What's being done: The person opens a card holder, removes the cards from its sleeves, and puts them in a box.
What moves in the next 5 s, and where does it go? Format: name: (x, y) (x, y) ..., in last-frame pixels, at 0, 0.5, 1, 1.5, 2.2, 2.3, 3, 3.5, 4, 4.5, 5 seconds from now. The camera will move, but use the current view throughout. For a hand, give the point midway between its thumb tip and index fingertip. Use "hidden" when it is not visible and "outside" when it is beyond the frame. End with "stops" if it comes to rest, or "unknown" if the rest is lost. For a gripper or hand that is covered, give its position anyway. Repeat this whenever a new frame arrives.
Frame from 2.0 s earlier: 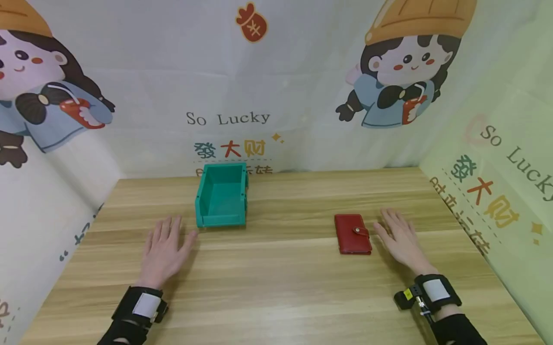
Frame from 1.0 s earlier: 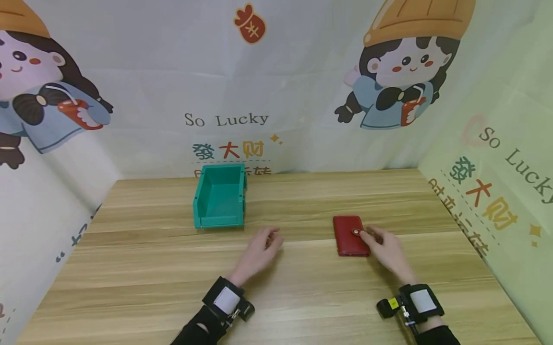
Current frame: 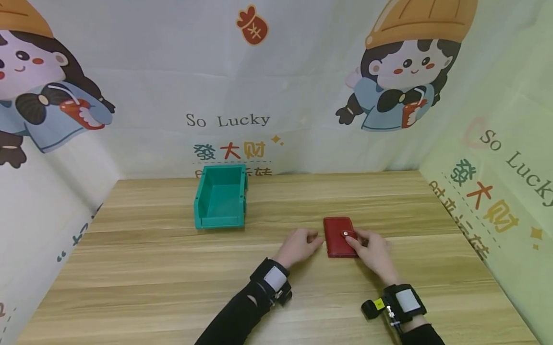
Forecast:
red card holder: (340, 237) (325, 239) (309, 246) (294, 251) (286, 255) stops
left hand: (311, 232) (307, 236) (290, 232) (277, 237) (271, 240) stops
right hand: (338, 230) (324, 231) (306, 235) (296, 246) (285, 248) (284, 248) (283, 250) (284, 249) (284, 248) (285, 248) (289, 248)

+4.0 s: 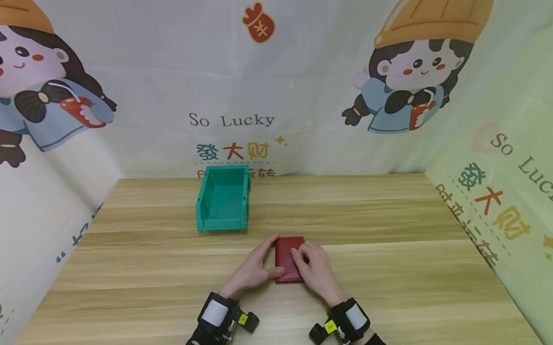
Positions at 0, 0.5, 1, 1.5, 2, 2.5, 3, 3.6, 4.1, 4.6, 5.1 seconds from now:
left hand: (275, 245) (276, 246) (277, 247) (277, 247) (277, 247) (279, 247) (278, 248) (278, 247) (279, 243) (281, 238) (269, 234)
right hand: (288, 251) (289, 251) (293, 251) (304, 247) (318, 252) (314, 246) (301, 244) (299, 245) (297, 246) (289, 248) (292, 247)

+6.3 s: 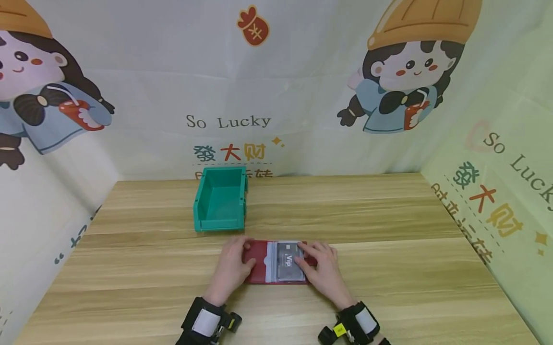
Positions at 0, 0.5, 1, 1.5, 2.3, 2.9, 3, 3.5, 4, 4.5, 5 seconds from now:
black VIP card: (289, 261) (289, 261) (289, 261) (289, 261) (288, 261) (288, 261) (287, 261) (283, 261) (278, 260) (271, 260) (250, 244)
left hand: (250, 244) (270, 246) (271, 248) (271, 248) (272, 251) (273, 251) (273, 251) (267, 251) (264, 250) (258, 248) (239, 234)

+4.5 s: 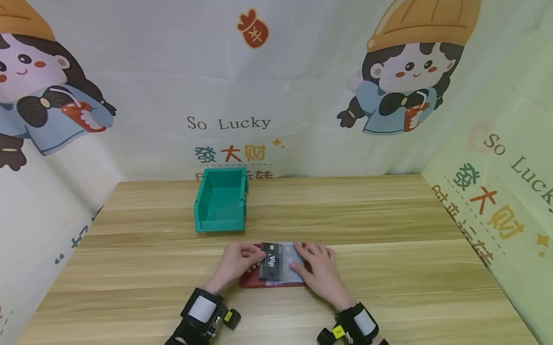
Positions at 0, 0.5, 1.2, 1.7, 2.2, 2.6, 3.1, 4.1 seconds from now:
black VIP card: (270, 262) (250, 245) (224, 218) (224, 209) (227, 204) (230, 203) (230, 207) (232, 210)
left hand: (258, 249) (239, 235) (212, 213) (209, 204) (215, 201) (218, 200) (222, 206) (222, 216)

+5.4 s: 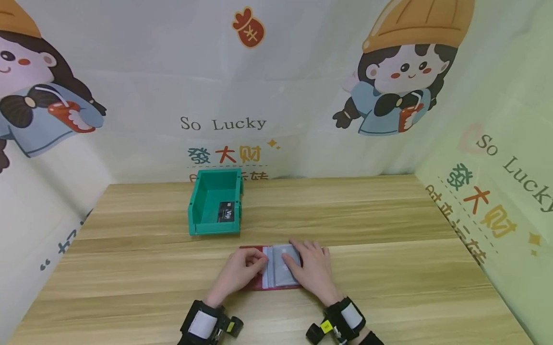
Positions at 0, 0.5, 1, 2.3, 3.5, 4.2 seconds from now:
left hand: (261, 255) (262, 255) (261, 255) (260, 248) (242, 246) (253, 256)
right hand: (280, 242) (279, 241) (283, 246) (269, 258) (279, 247) (280, 248)

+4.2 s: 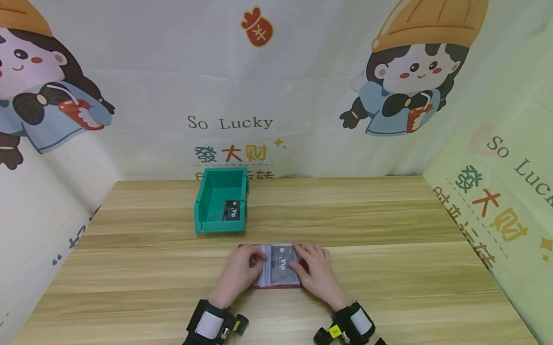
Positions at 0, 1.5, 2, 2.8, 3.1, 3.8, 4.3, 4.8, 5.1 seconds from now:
black VIP card: (283, 265) (280, 264) (279, 264) (278, 264) (276, 264) (273, 265) (270, 265) (266, 265) (261, 265)

